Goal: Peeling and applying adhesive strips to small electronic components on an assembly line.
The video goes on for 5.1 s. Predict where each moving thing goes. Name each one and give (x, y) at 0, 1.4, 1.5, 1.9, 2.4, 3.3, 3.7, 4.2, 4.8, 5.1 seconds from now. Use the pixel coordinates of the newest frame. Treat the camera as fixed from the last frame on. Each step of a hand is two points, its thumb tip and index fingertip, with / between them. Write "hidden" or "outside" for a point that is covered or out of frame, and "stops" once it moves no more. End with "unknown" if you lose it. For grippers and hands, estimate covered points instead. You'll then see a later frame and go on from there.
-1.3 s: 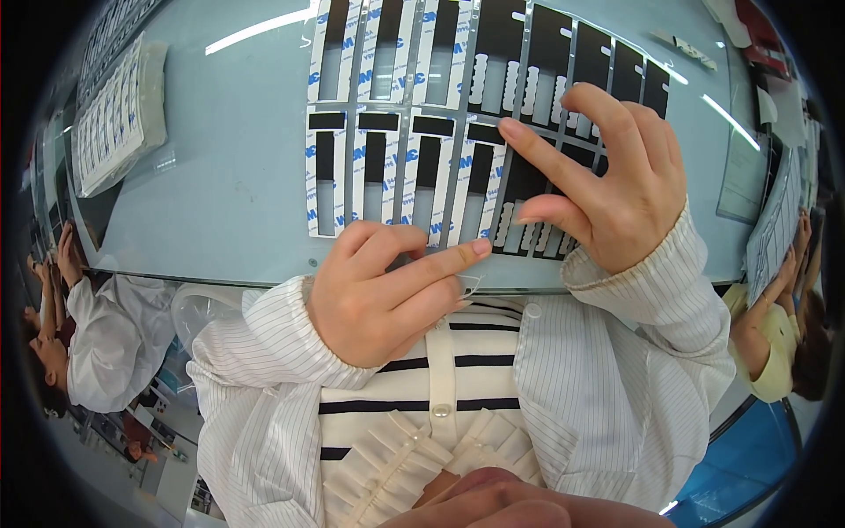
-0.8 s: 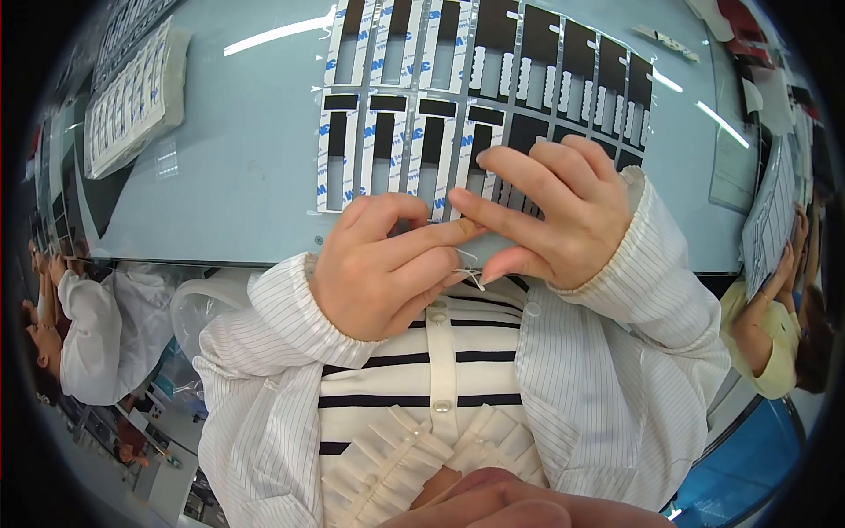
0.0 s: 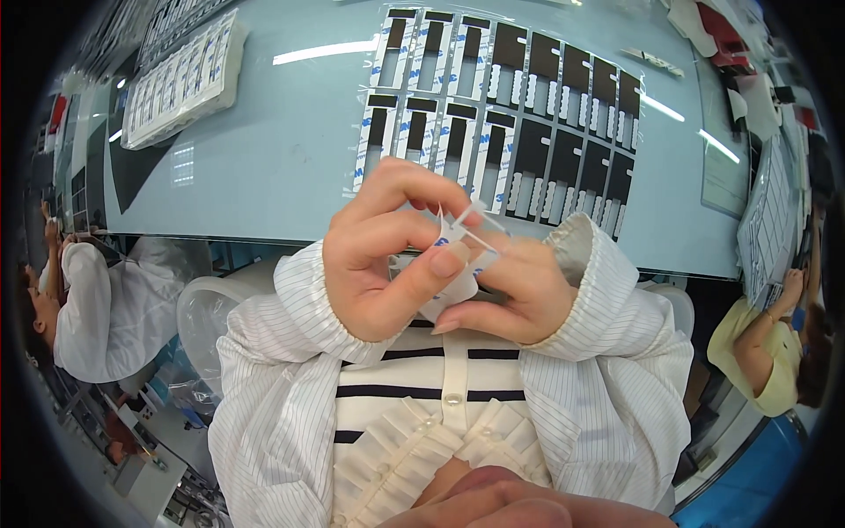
white 3M adhesive frame: (465, 242) (625, 184) (644, 195) (558, 181) (540, 185) (541, 182) stops
bunch of white adhesive strips on backing liner: (442, 277) (499, 267) (492, 270) (487, 292) (525, 285) stops
left hand: (455, 254)/(455, 250) (431, 261)/(444, 245) (417, 263)/(431, 244) (440, 296)/(470, 273) (469, 277)/(489, 258) (464, 271)/(483, 259) (464, 272)/(479, 262) (471, 273)/(472, 268) (475, 272)/(467, 271) (474, 268)/(463, 270)
right hand: (444, 339)/(431, 272) (634, 210)/(632, 187) (658, 203)/(656, 179) (577, 193)/(574, 181) (557, 200)/(557, 190) (558, 197)/(558, 183) stops

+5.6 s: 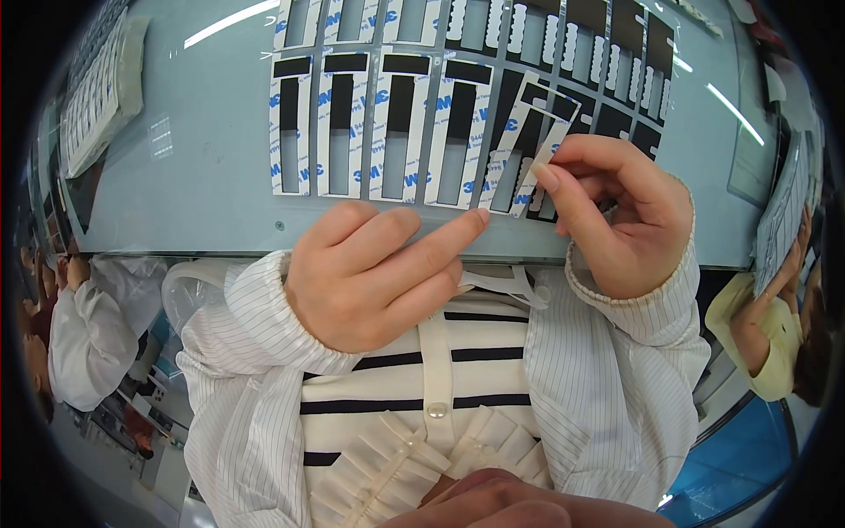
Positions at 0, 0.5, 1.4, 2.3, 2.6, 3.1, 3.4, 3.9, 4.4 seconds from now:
white 3M adhesive frame: (527, 147) (528, 147) (550, 160) (520, 149) (514, 148) (511, 149) (512, 146) stops
bunch of white adhesive strips on backing liner: (494, 285) (497, 283) (532, 283) (516, 280) (513, 278) (517, 276) stops
left hand: (435, 262)/(417, 268) (438, 267)/(422, 267) (474, 272)/(467, 273) (455, 272)/(451, 267) (456, 267)/(450, 266) (458, 273)/(452, 263) (462, 263)/(454, 251) (463, 259)/(447, 256) (464, 259)/(447, 259)
right hand: (546, 177)/(551, 154) (548, 182)/(554, 155) (562, 195)/(572, 169) (560, 165)/(564, 148) (551, 158)/(555, 144) (549, 158)/(556, 145) (551, 164)/(556, 144) (551, 217)/(559, 152) (539, 193)/(545, 106)

